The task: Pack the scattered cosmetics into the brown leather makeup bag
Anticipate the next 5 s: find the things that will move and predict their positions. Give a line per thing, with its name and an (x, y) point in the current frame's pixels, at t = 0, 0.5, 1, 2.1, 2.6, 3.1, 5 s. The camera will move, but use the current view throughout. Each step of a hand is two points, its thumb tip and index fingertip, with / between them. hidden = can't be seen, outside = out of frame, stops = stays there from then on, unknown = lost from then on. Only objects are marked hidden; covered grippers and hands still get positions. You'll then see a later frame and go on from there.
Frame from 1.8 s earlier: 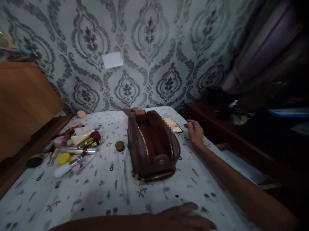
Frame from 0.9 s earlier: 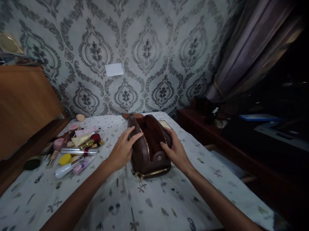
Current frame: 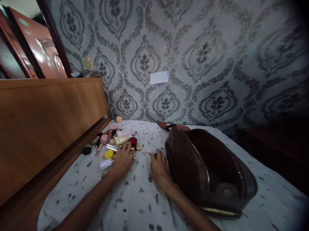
small dark round jar: (151, 159) (143, 159) (132, 152) (136, 155) (137, 155) (137, 155) (135, 143)
pale pink tube: (126, 133) (126, 133) (126, 133) (126, 133) (135, 128) (139, 120) (139, 120)
jar with red lid: (133, 142) (133, 142) (133, 142) (133, 142) (133, 142) (135, 136) (133, 128)
beige tube with gold cap: hidden hidden (112, 149) (119, 142) stops
silver bottle with red band: (113, 148) (108, 148) (103, 147) (107, 154) stops
jar with yellow lid: (109, 154) (103, 154) hidden hidden (96, 157) stops
small cream tube: (122, 139) (122, 139) (122, 139) (128, 135) hidden hidden hidden
left hand: (134, 158)/(134, 150) (123, 162)/(125, 157) (106, 165)/(109, 164) (123, 138)/(129, 133) (131, 127)/(132, 126) (136, 138)/(136, 135) (121, 124)/(125, 128)
right hand: (156, 166)/(149, 155) (143, 158)/(138, 153) (130, 153)/(128, 148) (135, 156)/(135, 148) (136, 156)/(136, 148) (136, 157)/(136, 148) (134, 142)/(135, 138)

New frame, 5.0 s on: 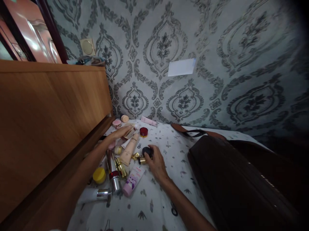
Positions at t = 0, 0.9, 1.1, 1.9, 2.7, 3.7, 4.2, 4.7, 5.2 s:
square gold compact with black center: (129, 132) (122, 130) (126, 132) (136, 145) (153, 163) (163, 175) (166, 173) stops
pale yellow sponge in clear case: hidden hidden hidden outside outside outside (147, 192) (144, 189) hidden
left hand: (130, 127)/(134, 132) (123, 122)/(128, 127) (128, 124)/(133, 131) (139, 154)/(138, 138) (153, 176)/(147, 152) outside (148, 206)/(152, 190) (151, 191)/(153, 174) (162, 185)/(158, 165)
right hand: (147, 153)/(148, 146) (148, 153)/(147, 149) (147, 154)/(146, 150) (148, 150)/(145, 148) (161, 171)/(159, 159) (171, 187)/(169, 175) (176, 185)/(173, 173) (177, 184)/(173, 173) (176, 184)/(172, 169)

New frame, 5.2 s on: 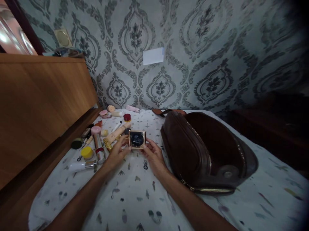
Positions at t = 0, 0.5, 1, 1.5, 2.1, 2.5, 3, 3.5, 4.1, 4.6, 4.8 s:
square gold compact with black center: (137, 139) (137, 140) (142, 138) (155, 140) (158, 140) (174, 135) (206, 135) (216, 133) (232, 119) (198, 124) (193, 127)
left hand: (133, 147)/(132, 136) (132, 147)/(130, 135) (137, 147)/(133, 131) (150, 150)/(145, 134) (153, 150)/(147, 137) (172, 148)/(166, 131) (198, 152)/(186, 130) (215, 153)/(201, 131) (210, 162)/(222, 148) (198, 163)/(212, 151) (197, 162)/(213, 151)
right hand: (143, 144)/(144, 138) (143, 145)/(143, 137) (150, 145)/(148, 133) (165, 149)/(162, 135) (173, 154)/(168, 134) (187, 152)/(188, 127) (214, 156)/(225, 123) (209, 145)/(214, 127) (241, 121)/(219, 121) (196, 127)/(198, 124) (186, 130)/(191, 131)

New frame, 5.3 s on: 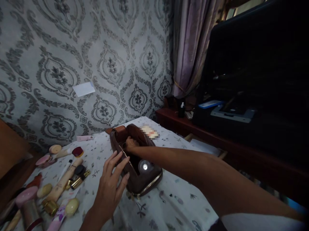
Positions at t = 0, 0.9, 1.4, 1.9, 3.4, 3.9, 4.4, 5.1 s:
pale yellow sponge in clear case: (72, 207) (72, 207) (72, 207) (72, 207) (72, 207) (70, 210) (75, 197) (76, 192)
beige tube with gold cap: (63, 184) (63, 184) (63, 184) (63, 184) (63, 184) (63, 184) (62, 166) (61, 176)
left hand: (125, 171)/(129, 158) (124, 173)/(130, 158) (125, 172)/(130, 158) (124, 172)/(129, 158) (63, 188)/(67, 184) (66, 190)/(69, 180) (61, 180)/(65, 179) unknown
right hand: (123, 143)/(127, 141) (125, 147)/(128, 142) (124, 146)/(127, 141) (120, 142)/(123, 142) (75, 197)/(70, 200) (74, 214)/(67, 203) (78, 199)/(76, 189) (88, 191)/(85, 182)

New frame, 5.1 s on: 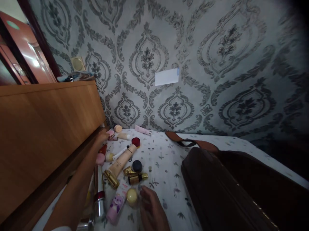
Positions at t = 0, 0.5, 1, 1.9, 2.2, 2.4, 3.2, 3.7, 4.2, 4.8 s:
round pink blush compact: (112, 134) (113, 134) (112, 132) (135, 160) (139, 173) (145, 184) (149, 196) (153, 198) (154, 199) (157, 204)

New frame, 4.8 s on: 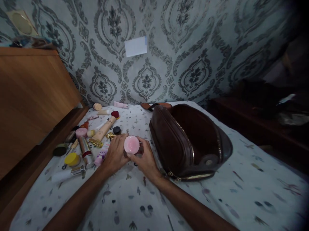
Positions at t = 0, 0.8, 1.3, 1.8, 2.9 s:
round pink blush compact: (131, 145) (132, 147) (131, 145) (159, 137) (191, 112)
left hand: (131, 152)/(130, 135) (132, 153)/(130, 136) (132, 153)/(123, 131) (133, 151)/(127, 137) (168, 148)/(183, 137)
right hand: (128, 153)/(135, 138) (128, 153)/(135, 138) (125, 160)/(135, 136) (154, 159)/(158, 125) (183, 118)/(187, 113)

